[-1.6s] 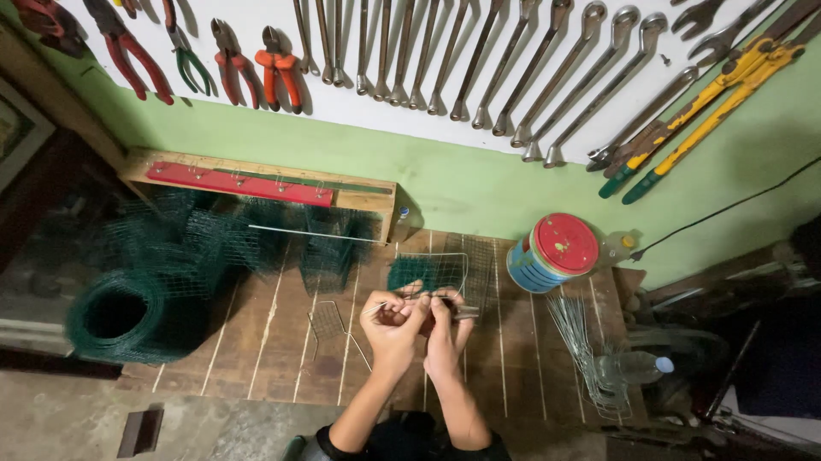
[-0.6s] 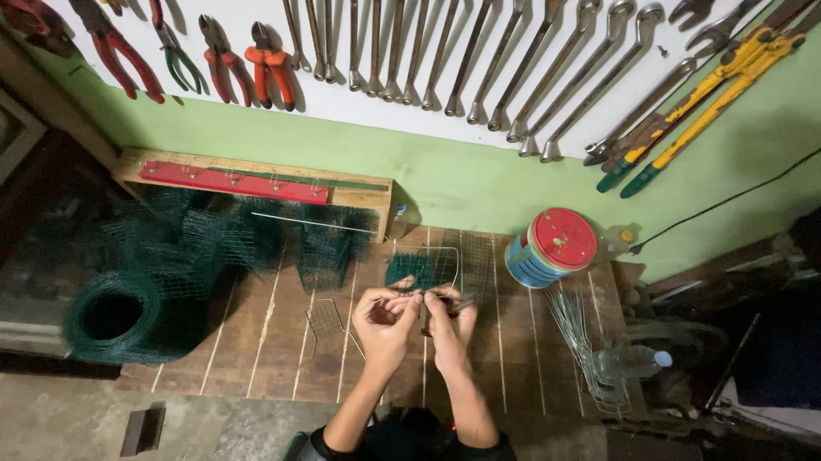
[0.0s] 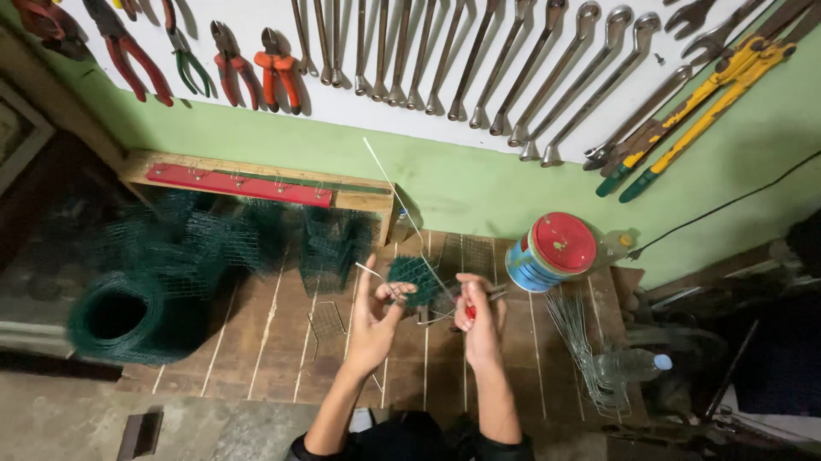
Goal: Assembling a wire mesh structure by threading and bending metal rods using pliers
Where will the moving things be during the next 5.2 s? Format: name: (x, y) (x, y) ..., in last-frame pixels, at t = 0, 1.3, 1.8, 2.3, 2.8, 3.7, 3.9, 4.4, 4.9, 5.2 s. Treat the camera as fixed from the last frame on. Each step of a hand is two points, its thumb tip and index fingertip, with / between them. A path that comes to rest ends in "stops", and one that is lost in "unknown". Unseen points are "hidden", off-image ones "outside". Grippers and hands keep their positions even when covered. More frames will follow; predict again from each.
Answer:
red-handled long-nose pliers: (478, 302) (498, 320) (522, 316) (535, 313) (540, 313) (532, 319) (531, 318) (529, 307) (513, 310) (498, 313)
bent wire frame with mesh: (417, 279) (456, 268) (480, 265) (490, 263) (498, 264) (488, 269) (488, 268) (489, 263) (473, 261) (455, 261)
left hand: (403, 298)/(373, 256) (444, 301)/(441, 280) (460, 290)/(462, 276) (472, 291)/(469, 276) (497, 298)/(488, 266) (489, 295)/(477, 271) (489, 294)/(478, 269) (498, 299)/(494, 268) (488, 296)/(477, 268) (469, 290)/(461, 268)
right hand: (473, 284)/(460, 280) (493, 296)/(480, 294) (517, 293)/(503, 292) (529, 289)/(516, 290) (536, 288)/(520, 288) (527, 298)/(512, 296) (526, 295)/(511, 294) (524, 282)/(508, 283) (508, 287)/(494, 288) (488, 292)/(475, 293)

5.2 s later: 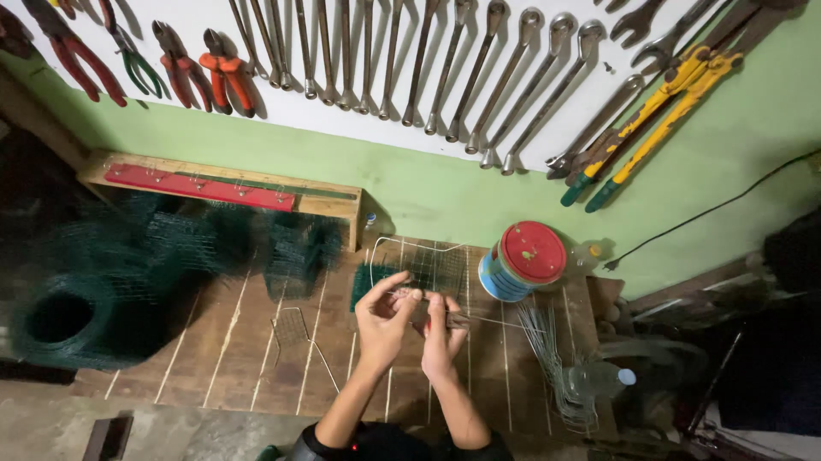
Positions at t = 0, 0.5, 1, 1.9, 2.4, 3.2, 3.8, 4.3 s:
red-handled long-nose pliers: (446, 321) (419, 362) (406, 393) (410, 322) (407, 320) (397, 331) stops
bent wire frame with mesh: (404, 268) (363, 303) (343, 342) (359, 274) (352, 268) (342, 278) (342, 278) (350, 278)
left hand: (416, 297)/(409, 275) (369, 338)/(371, 312) (352, 373)/(352, 350) (373, 309)/(370, 283) (368, 306)/(362, 273) (357, 307)/(352, 284) (355, 306)/(351, 289) (343, 298)/(317, 261)
right hand: (438, 299)/(425, 301) (406, 340)/(392, 337) (390, 376)/(376, 375) (398, 306)/(386, 309) (392, 301)/(379, 307) (378, 313)/(367, 321) (377, 317)/(372, 334) (387, 314)/(371, 322)

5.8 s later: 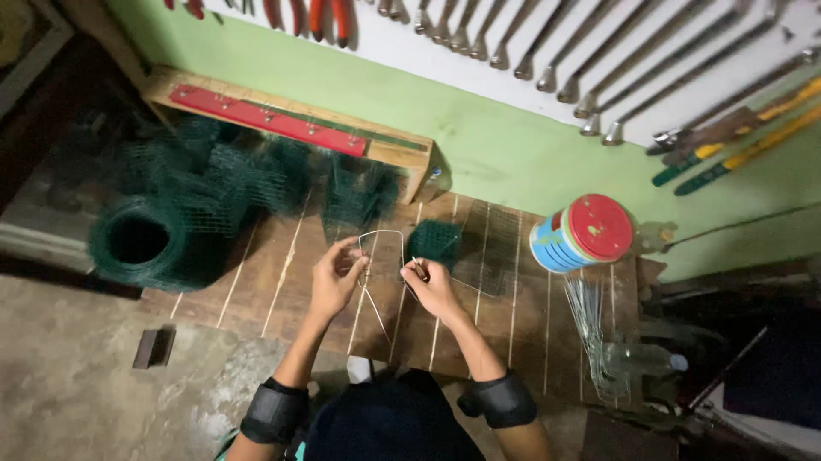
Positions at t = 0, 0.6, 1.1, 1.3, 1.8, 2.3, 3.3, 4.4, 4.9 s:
red-handled long-nose pliers: (421, 273) (369, 275) (376, 286) (377, 291) (371, 279) (403, 293) (409, 276) stops
bent wire frame with mesh: (382, 254) (342, 262) (342, 262) (343, 261) (347, 256) (339, 264) (282, 223) stops
bent U-shaped wire frame: hidden hidden hidden hidden hidden hidden hidden (513, 349) (535, 344)
left hand: (365, 261)/(358, 239) (343, 271)/(336, 261) (335, 270)/(335, 264) (339, 270)/(337, 263) (341, 269)/(327, 257) (332, 285)/(318, 272) (457, 318)/(464, 303) (513, 343)/(508, 329) (526, 341)/(528, 320)
right hand: (404, 270)/(406, 275) (355, 280)/(362, 283) (368, 297)/(378, 297) (367, 296)/(379, 297) (365, 286)/(375, 289) (394, 303)/(399, 295) (493, 332)/(493, 329) (529, 349)/(534, 336) (559, 347)/(562, 338)

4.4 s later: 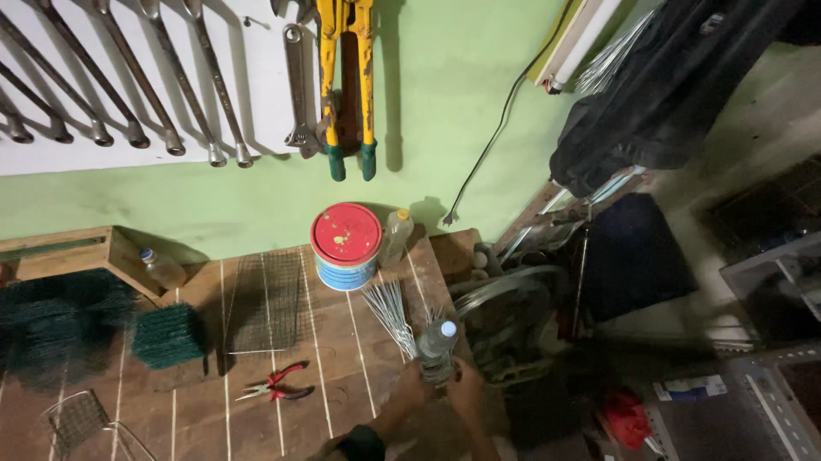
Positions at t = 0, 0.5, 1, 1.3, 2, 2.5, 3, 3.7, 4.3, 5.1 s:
bent U-shaped wire frame: (437, 382) (452, 368) (373, 334) (247, 328) (104, 330) (106, 318) (110, 319) (119, 316) (142, 324) (109, 331)
small green mesh square: hidden hidden hidden hidden (182, 304) (182, 292) (197, 269) (148, 292) (171, 315) (112, 328)
left hand: (433, 377)/(425, 363) (444, 368)/(440, 343) (350, 362)/(358, 344) (220, 365)/(219, 338) (76, 354)/(82, 331) (79, 343)/(83, 318) (82, 345)/(86, 323) (85, 334)/(93, 303) (85, 342)/(99, 310) (83, 343)/(71, 303)
right hand: (451, 374)/(453, 356) (469, 361)/(471, 348) (400, 347)/(406, 320) (307, 352)/(303, 332) (176, 327)/(191, 266) (177, 312)/(191, 257) (185, 286)/(208, 243) (173, 315)/(150, 295) (183, 309)/(197, 276) (143, 314)/(167, 289)

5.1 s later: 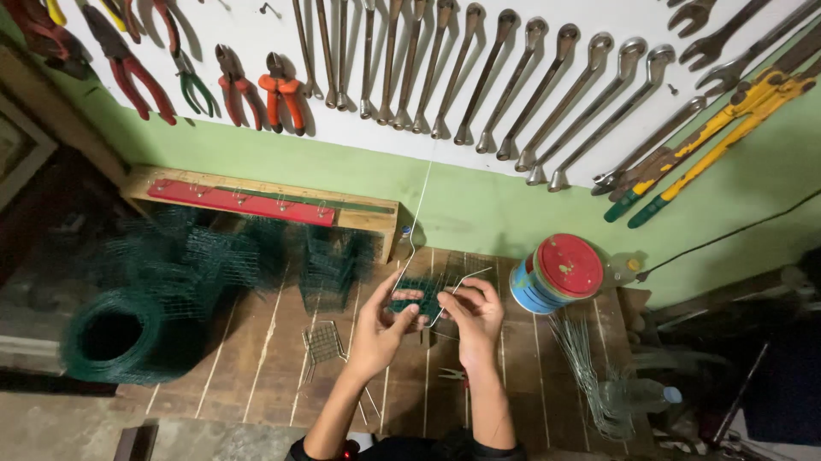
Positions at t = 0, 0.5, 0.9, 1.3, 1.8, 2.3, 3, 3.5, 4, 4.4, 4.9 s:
bent U-shaped wire frame: (421, 302) (419, 299) (424, 300) (438, 302) (459, 301) (468, 310) (474, 310) (458, 298) (444, 293) (436, 292) (426, 294)
small green mesh square: (423, 301) (421, 299) (425, 300) (439, 300) (460, 300) (469, 310) (475, 309) (461, 297) (447, 291) (437, 292) (428, 294)
left hand: (414, 308)/(402, 269) (407, 307)/(403, 284) (414, 310)/(400, 271) (432, 311)/(421, 270) (458, 317)/(445, 267) (472, 332)/(459, 277) (471, 324)/(455, 272) (452, 296)/(434, 263) (450, 313)/(449, 281) (442, 310)/(437, 277) (436, 312)/(433, 283)
right hand: (445, 297)/(462, 281) (450, 291)/(460, 267) (453, 296)/(465, 273) (468, 295)/(474, 278) (485, 299)/(482, 277) (498, 309)/(488, 287) (497, 303)/(497, 283) (484, 298)/(489, 289) (484, 293)/(480, 281) (488, 290)/(476, 280) (474, 293)/(466, 283)

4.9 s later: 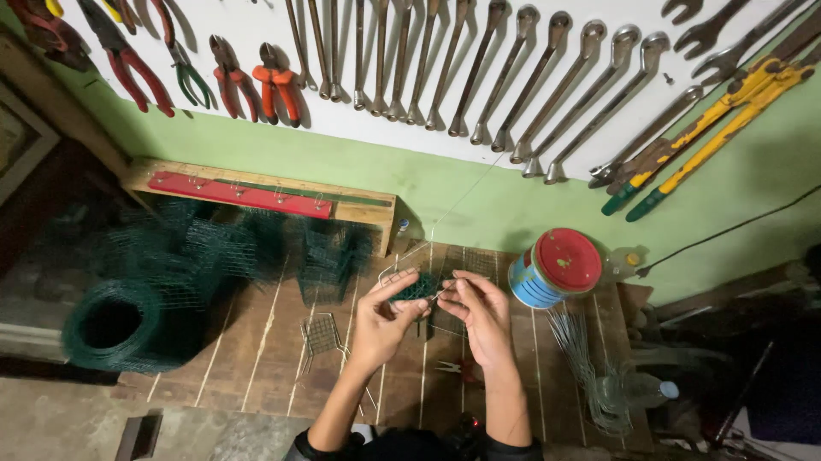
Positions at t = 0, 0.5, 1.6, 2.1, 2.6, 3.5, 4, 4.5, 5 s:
bent U-shaped wire frame: (413, 287) (412, 284) (423, 286) (441, 291) (460, 288) (482, 301) stops
small green mesh square: (416, 287) (415, 284) (426, 286) (444, 291) (461, 290) (482, 304) stops
left hand: (422, 304)/(420, 276) (421, 303)/(417, 272) (438, 311)/(436, 285) (455, 316)/(446, 277) (473, 316)/(466, 274) (485, 333)/(483, 282) stops
right hand: (462, 286)/(454, 276) (461, 282)/(459, 281) (475, 288)/(473, 283) (487, 289)/(485, 287) (509, 294)/(504, 289) (524, 316)/(521, 302) (527, 316)/(526, 305) (533, 313)/(528, 304) (531, 310)/(528, 302)

